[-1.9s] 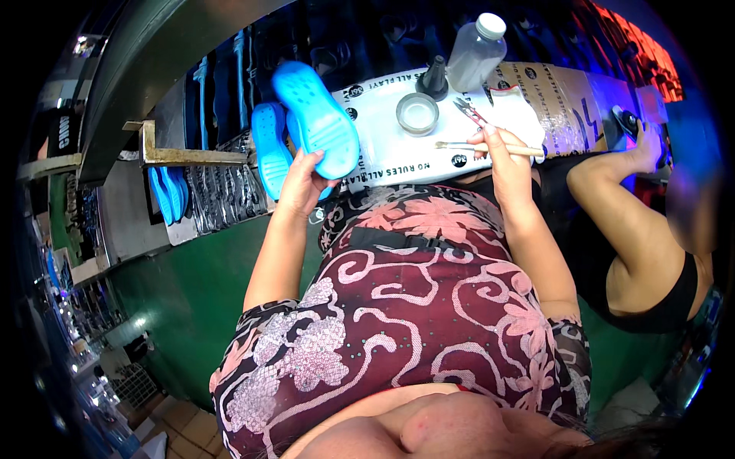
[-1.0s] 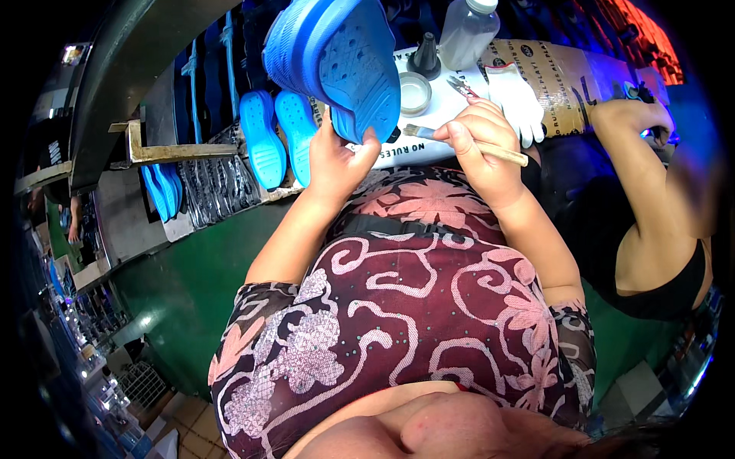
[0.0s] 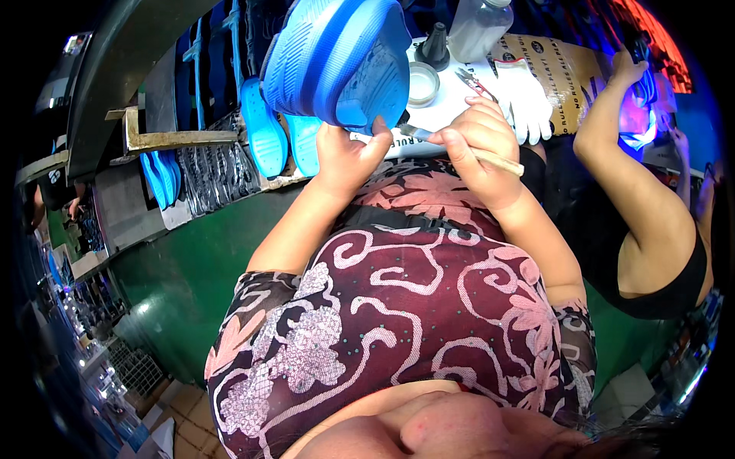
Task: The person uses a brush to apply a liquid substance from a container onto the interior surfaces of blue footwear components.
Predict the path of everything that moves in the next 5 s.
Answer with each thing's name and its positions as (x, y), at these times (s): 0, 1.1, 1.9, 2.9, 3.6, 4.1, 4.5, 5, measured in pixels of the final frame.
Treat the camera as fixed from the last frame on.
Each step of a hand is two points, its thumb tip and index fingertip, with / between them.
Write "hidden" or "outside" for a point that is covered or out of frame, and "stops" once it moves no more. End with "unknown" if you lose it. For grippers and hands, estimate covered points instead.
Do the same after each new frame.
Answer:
wooden-handled brush: (461, 148) hidden (498, 132) (469, 124) (431, 136) (434, 140) (433, 148) (446, 148)
stack of blue soles: (342, 63) (564, 57) hidden hidden hidden hidden hidden hidden
stack of blue soles: (263, 129) (263, 129) (263, 129) (230, 115) (294, 51) (298, 56) (286, 62) (271, 64)
left hand: (380, 124)/(370, 95) (522, 136)/(528, 56) (268, 117)/(256, 96) (243, 134)/(256, 132) (342, 120)/(337, 103) (343, 126)/(339, 109) (343, 127)/(339, 111) (338, 119)/(335, 102)
right hand: (443, 132)/(445, 141) (518, 119)/(505, 124) (497, 114)/(479, 124) (469, 103)/(455, 119) (414, 117)/(414, 130) (419, 121)/(418, 133) (419, 129)/(417, 140) (427, 125)/(424, 140)

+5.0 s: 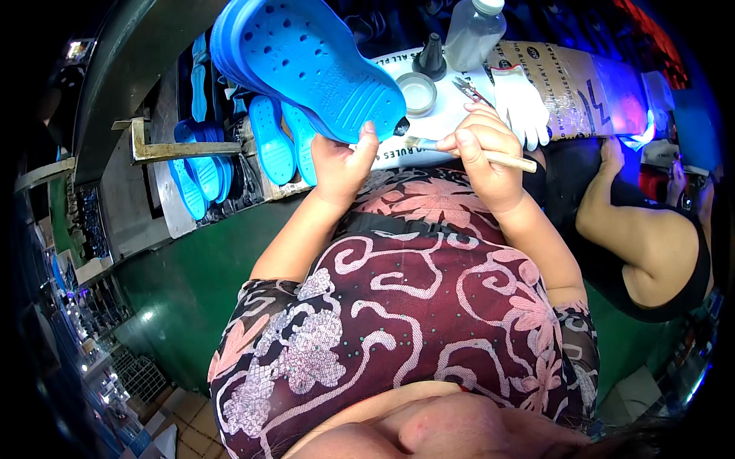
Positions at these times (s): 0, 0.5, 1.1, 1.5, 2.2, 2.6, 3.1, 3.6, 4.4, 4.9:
wooden-handled brush: (469, 151) (489, 147) (500, 146) (516, 151) (468, 101) (439, 96) (438, 93) (468, 98) (450, 140) (439, 149)
stack of blue soles: (312, 71) (308, 62) (626, 6) hidden hidden hidden hidden hidden hidden hidden
stack of blue soles: (302, 143) (302, 143) (302, 143) (302, 143) (302, 143) (297, 139) (285, 120) (279, 83) (303, 80) (301, 84)
left hand: (371, 125)/(367, 110) (364, 118)/(359, 99) (589, 10)/outside unknown
right hand: (454, 132)/(449, 145) (484, 122)/(470, 137) (498, 128)/(486, 138) (514, 132)/(500, 143) (453, 89)/(449, 95) (411, 88)/(416, 88) (429, 79)/(429, 86) (467, 78)/(449, 90) (431, 123)/(430, 134) (423, 134)/(424, 141)

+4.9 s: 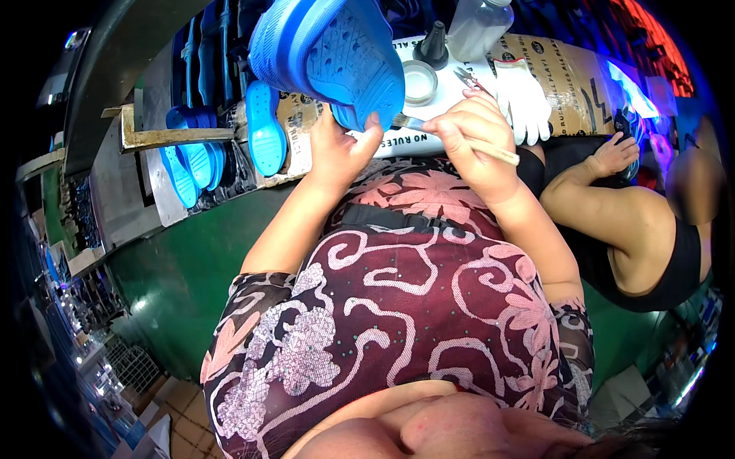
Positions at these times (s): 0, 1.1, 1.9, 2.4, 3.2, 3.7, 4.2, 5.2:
wooden-handled brush: (456, 138) (496, 134) (538, 143) (506, 125) (486, 117) (527, 135) (500, 137) (484, 146)
stack of blue soles: (333, 60) (297, 32) hidden hidden hidden hidden hidden hidden
stack of blue soles: (265, 129) (265, 129) (265, 129) (265, 129) (251, 96) (359, 31) (404, 31) (387, 45)
left hand: (375, 119)/(359, 90) (361, 107)/(336, 70) unknown
right hand: (442, 121)/(441, 129) (486, 112)/(474, 122) (539, 125)/(526, 131) (504, 107)/(488, 116) (483, 103)/(468, 117) (522, 114)/(503, 121) (498, 116)/(484, 127) (470, 128)/(474, 135)

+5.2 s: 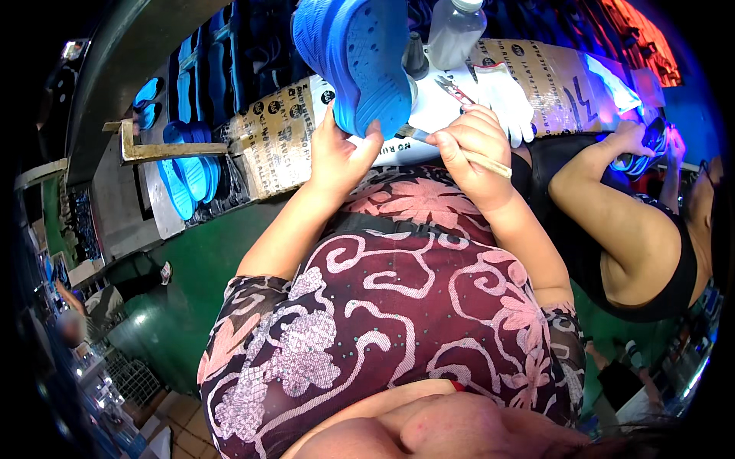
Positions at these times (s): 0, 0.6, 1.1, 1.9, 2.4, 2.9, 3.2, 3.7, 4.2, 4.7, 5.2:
wooden-handled brush: (454, 150) (465, 146) (480, 145) (508, 151) (496, 144) (446, 128) (444, 128) (435, 131) (449, 142) (430, 140) (430, 140)
stack of blue soles: (199, 170) (199, 170) (199, 170) (199, 170) (199, 170) (199, 170) (192, 169) (230, 220) (280, 146) stops
stack of blue soles: (176, 187) (176, 187) (176, 187) (176, 187) (176, 187) (176, 187) (176, 187) (176, 187) (176, 187) (180, 186) (225, 213)
left hand: (376, 125)/(362, 97) (378, 126)/(365, 100) (373, 120)/(357, 94) (641, 29)/(622, 10) (385, 33)/(403, 25) (219, 201)/(234, 203) (204, 187)/(211, 186) (242, 253)/(240, 234) (270, 189)/(278, 180) (187, 206)/(191, 205) (235, 249)/(227, 233)
right hand: (438, 134)/(444, 141) (451, 127)/(447, 139) (474, 121)/(465, 136) (504, 131)/(492, 142) (497, 127)/(482, 135) (447, 109)/(436, 124) (442, 107)/(433, 121) (432, 112)/(425, 127) (443, 121)/(433, 138) (422, 122)/(414, 138) (424, 120)/(418, 137)

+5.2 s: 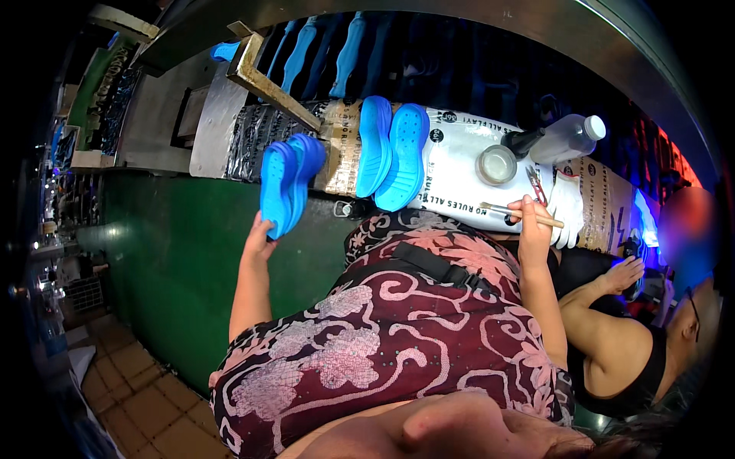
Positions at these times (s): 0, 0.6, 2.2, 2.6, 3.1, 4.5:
wooden-handled brush: (523, 215) (532, 225) (531, 175) (554, 206) (526, 225) (525, 237)
stack of blue soles: (403, 157) (403, 157) (408, 152) (431, 109) (460, 122) (479, 155)
stack of blue soles: (287, 184) (343, 140) (407, 145) stops
left hand: (273, 223)/(271, 204) (323, 169)/(305, 155) (378, 169)/(385, 163) (444, 170)/(438, 143) (462, 185)/(460, 156) (471, 192)/(482, 175)
right hand: (527, 199)/(512, 208) (540, 208)/(523, 216) (526, 163)/(521, 165) (562, 190)/(540, 190) (525, 210)/(513, 214) (516, 219)/(515, 226)

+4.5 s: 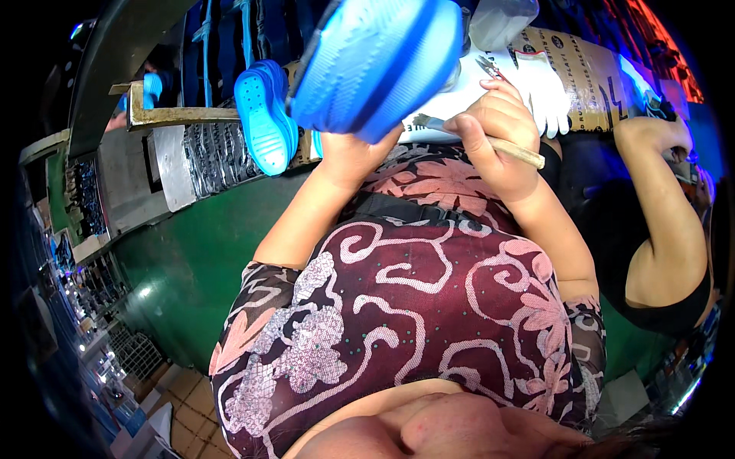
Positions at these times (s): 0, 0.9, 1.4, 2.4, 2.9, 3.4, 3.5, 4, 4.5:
wooden-handled brush: (478, 138) (566, 153) (538, 137) (505, 105) (480, 129) (482, 131) (488, 133) (483, 136) (526, 138)
stack of blue soles: (265, 118) (265, 118) (265, 118) (275, 66) (356, 39) (370, 49) (366, 52) (385, 54) (375, 30)
right hand: (453, 120)/(461, 128) (571, 135)/(551, 141) (551, 121)/(531, 130) (506, 82)/(485, 97) (467, 108)/(464, 120) (464, 114)/(468, 123) (467, 116)/(470, 124) (465, 119)/(466, 128) (524, 110)/(505, 128)

